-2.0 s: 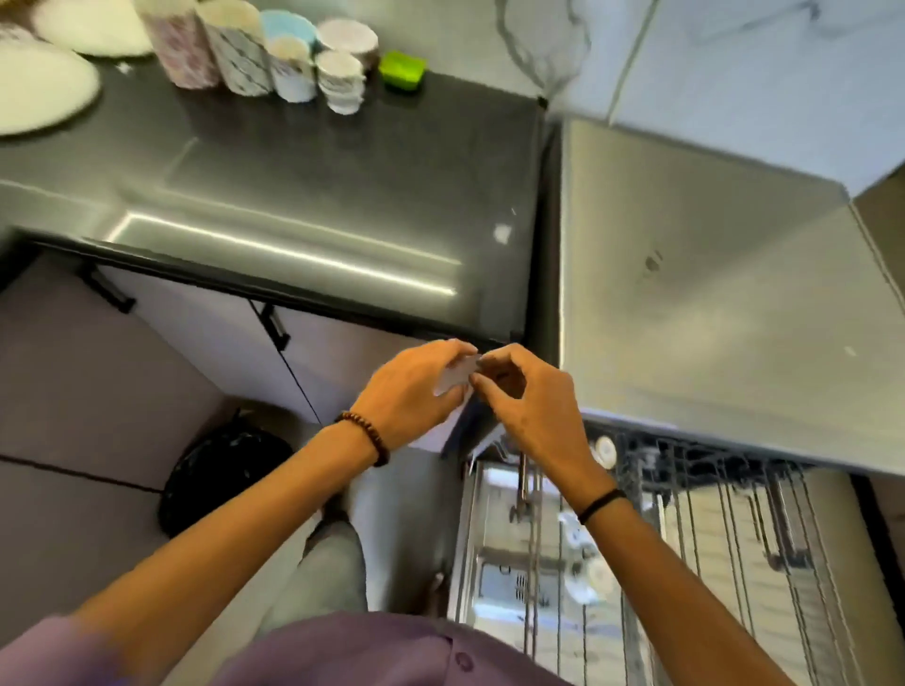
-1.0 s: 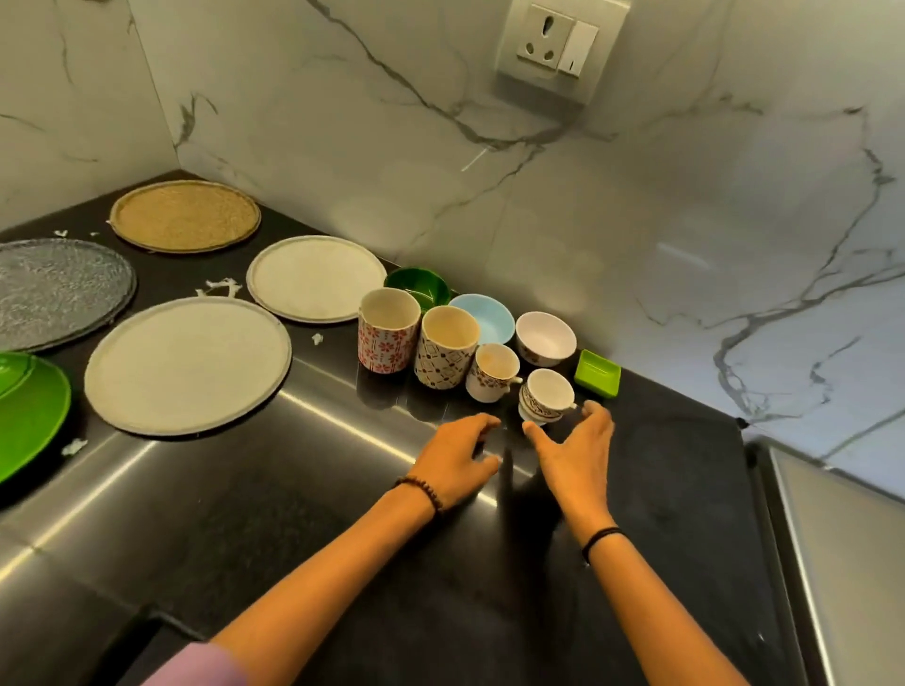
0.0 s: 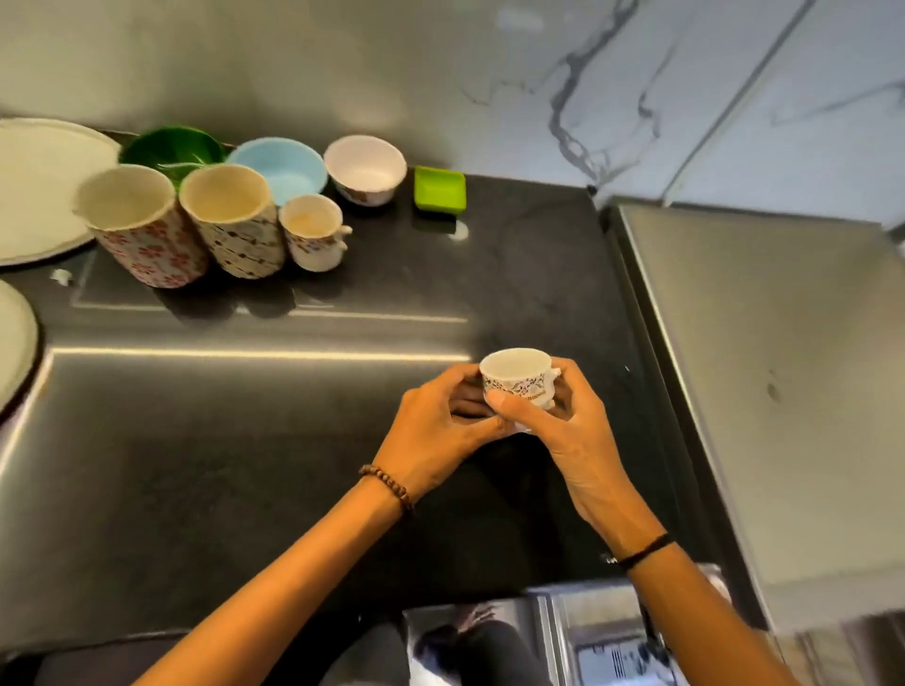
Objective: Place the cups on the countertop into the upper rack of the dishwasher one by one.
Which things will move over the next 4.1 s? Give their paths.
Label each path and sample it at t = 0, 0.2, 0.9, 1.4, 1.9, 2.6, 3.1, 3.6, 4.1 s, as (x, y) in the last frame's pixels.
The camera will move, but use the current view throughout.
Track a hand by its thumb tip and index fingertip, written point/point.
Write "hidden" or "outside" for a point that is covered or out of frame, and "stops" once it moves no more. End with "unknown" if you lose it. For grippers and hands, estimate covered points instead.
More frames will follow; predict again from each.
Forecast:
small white teacup with dark patterned band: (518, 385) (598, 449) outside outside outside outside hidden hidden hidden
left hand: (517, 425)/(498, 372) (605, 497)/(584, 440) outside outside outside outside outside (605, 632)/(588, 582) (371, 370)/(357, 335)
right hand: (499, 403)/(521, 363) (587, 473)/(605, 424) outside outside outside outside outside (628, 628)/(627, 605) (405, 356)/(408, 333)

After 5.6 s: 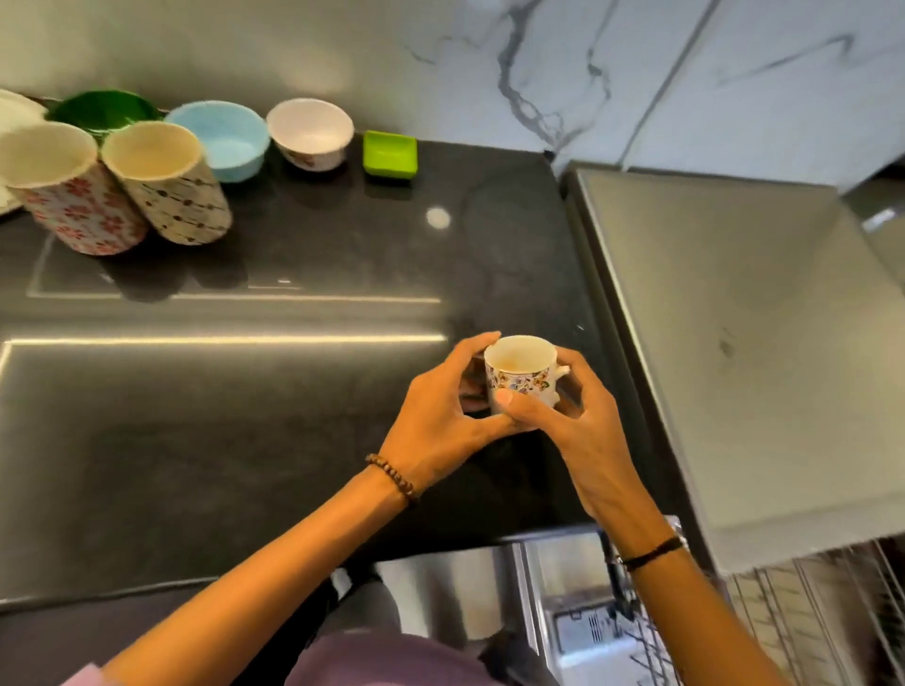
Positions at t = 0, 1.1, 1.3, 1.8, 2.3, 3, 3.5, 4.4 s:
small white floral teacup: (522, 375) (781, 591) (745, 550) (707, 538) (719, 547) stops
left hand: (534, 419)/(505, 336) (693, 631)/(689, 591) (678, 626)/(674, 588) (676, 629)/(674, 590) (706, 636)/(705, 610) (540, 546)/(533, 513) (277, 330)/(265, 301) (229, 200)/(152, 191)
right hand: (503, 400)/(528, 350) (767, 611)/(774, 566) (733, 574)/(739, 535) (706, 559)/(712, 519) (724, 614)/(728, 592) (564, 547)/(559, 523) (300, 292)/(302, 274) (167, 219)/(205, 185)

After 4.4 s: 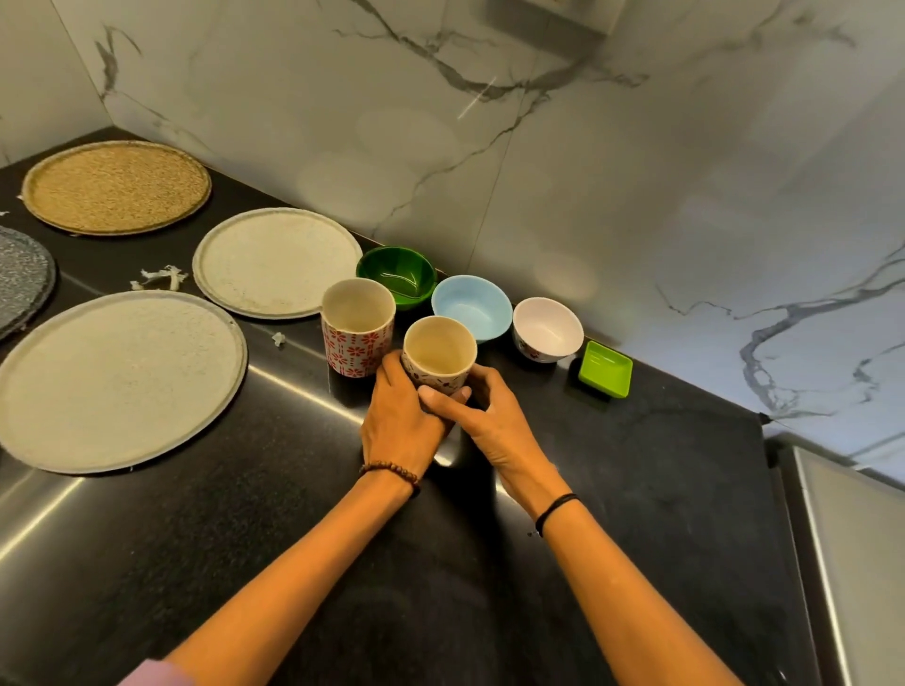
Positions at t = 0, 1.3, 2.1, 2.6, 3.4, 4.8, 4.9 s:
tall mug with black lattice pattern: (438, 358) outside outside outside outside hidden hidden
right hand: (424, 396)/(455, 362) outside outside outside outside (482, 575)/(488, 542) (443, 503)/(454, 472)

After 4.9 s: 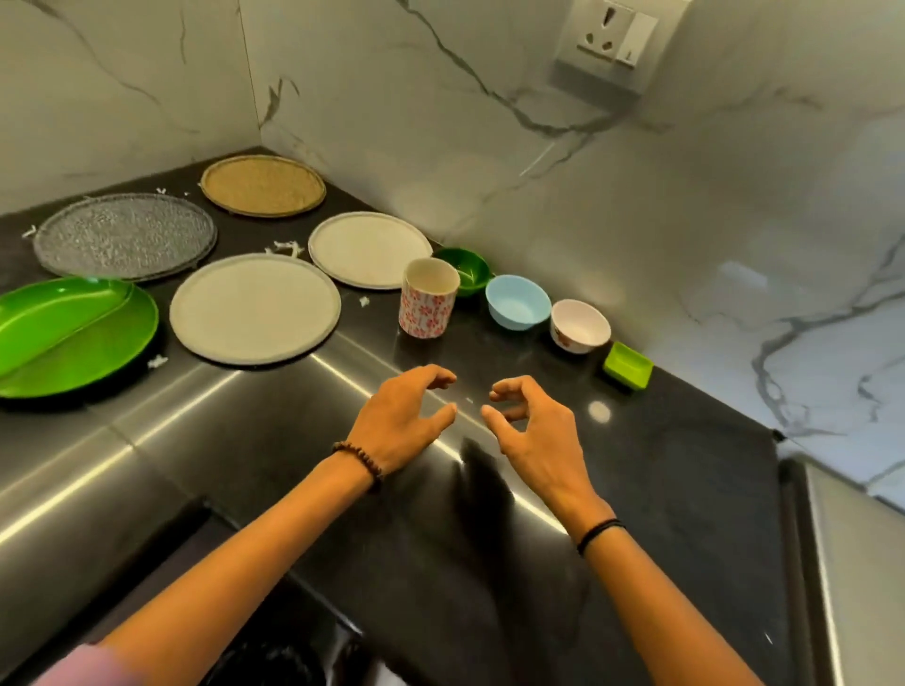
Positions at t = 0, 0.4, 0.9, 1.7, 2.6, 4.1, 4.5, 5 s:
tall mug with red flowers: (427, 298) (425, 288) (439, 289) (655, 578) outside outside outside outside
left hand: (456, 406)/(455, 376) (436, 323)/(399, 266) (463, 311)/(426, 265) (695, 643)/(670, 521) outside outside outside outside
right hand: (483, 409)/(493, 390) (456, 288)/(451, 296) (470, 289)/(450, 293) (689, 564)/(629, 543) outside outside outside outside

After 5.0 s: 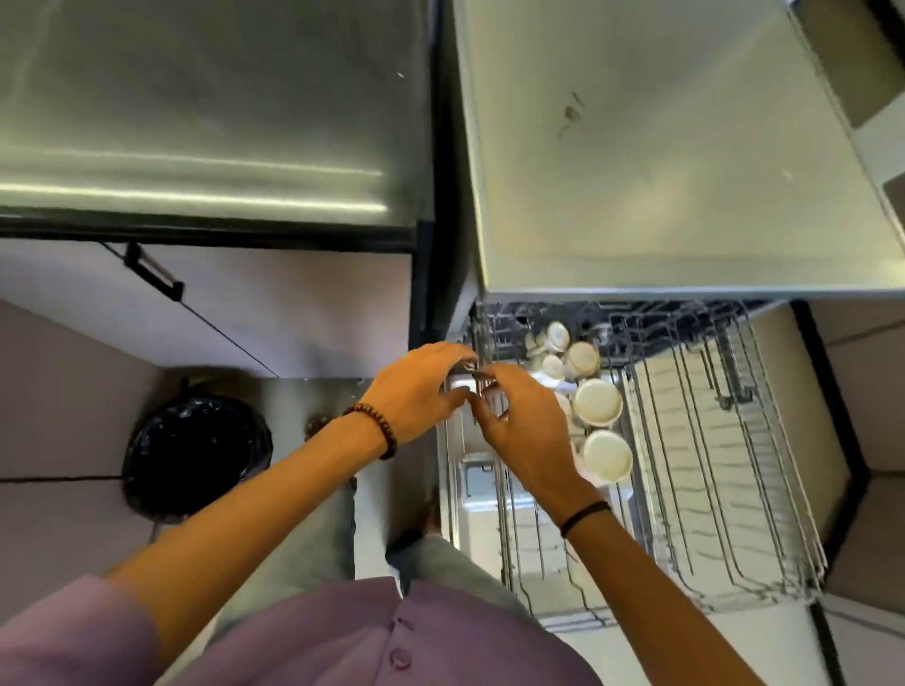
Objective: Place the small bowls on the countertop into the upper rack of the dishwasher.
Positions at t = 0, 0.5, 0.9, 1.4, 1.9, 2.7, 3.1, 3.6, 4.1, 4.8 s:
small lime green square bowl: outside outside outside outside outside (300, 53) (391, 172) (582, 443) (666, 546) (615, 534)
left hand: (472, 388)/(478, 359) (259, 208)/(241, 165) (110, 29)/outside outside outside (257, 41)/(264, 38) (348, 161)/(358, 158) (544, 442)/(551, 425) (593, 547)/(595, 546) (552, 539)/(551, 536)
right hand: (471, 390)/(474, 373) (265, 216)/(267, 189) (124, 43)/(118, 12) outside outside (302, 57)/(323, 31) (421, 161)/(428, 155) (632, 454)/(595, 428) (672, 533)/(675, 527) (597, 537)/(624, 529)

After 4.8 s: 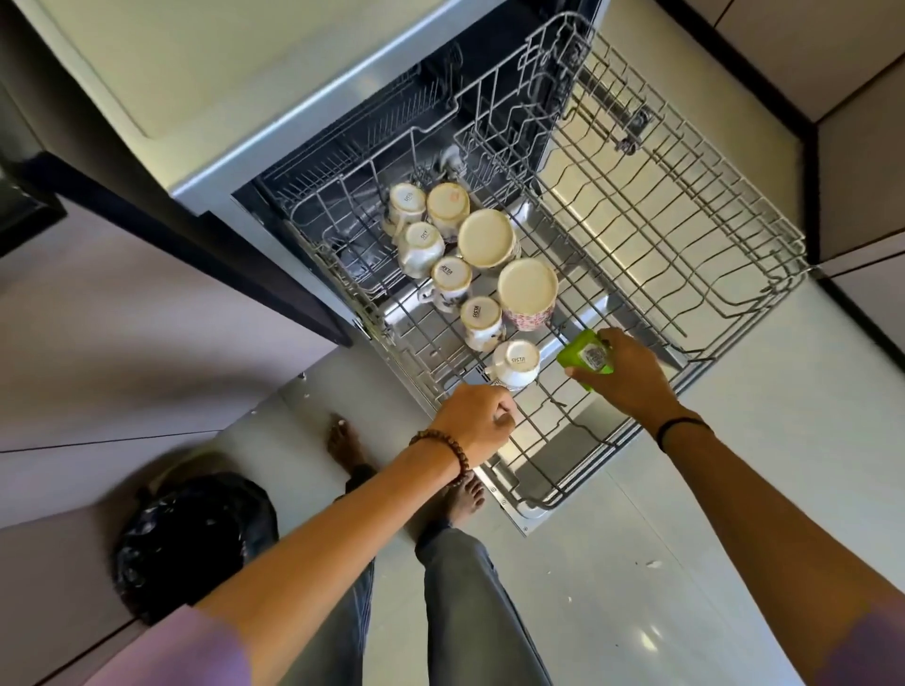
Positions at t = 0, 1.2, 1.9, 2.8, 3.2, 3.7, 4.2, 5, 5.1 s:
small lime green square bowl: (587, 356) (568, 375) (601, 354) (589, 358) (594, 348) (596, 353) (549, 409) hidden hidden
left hand: (513, 412)/(514, 407) (501, 408)/(508, 403) (538, 391)/(543, 389) (566, 403)/(564, 388) (551, 391)/(553, 381) (544, 401)/(549, 390) (357, 366)/(360, 320) outside outside
right hand: (568, 373)/(593, 345) (552, 383)/(567, 395) (615, 316)/(613, 329) (589, 334)/(612, 335) (583, 379)/(603, 329) (581, 386)/(606, 339) (358, 379)/(371, 357) outside outside

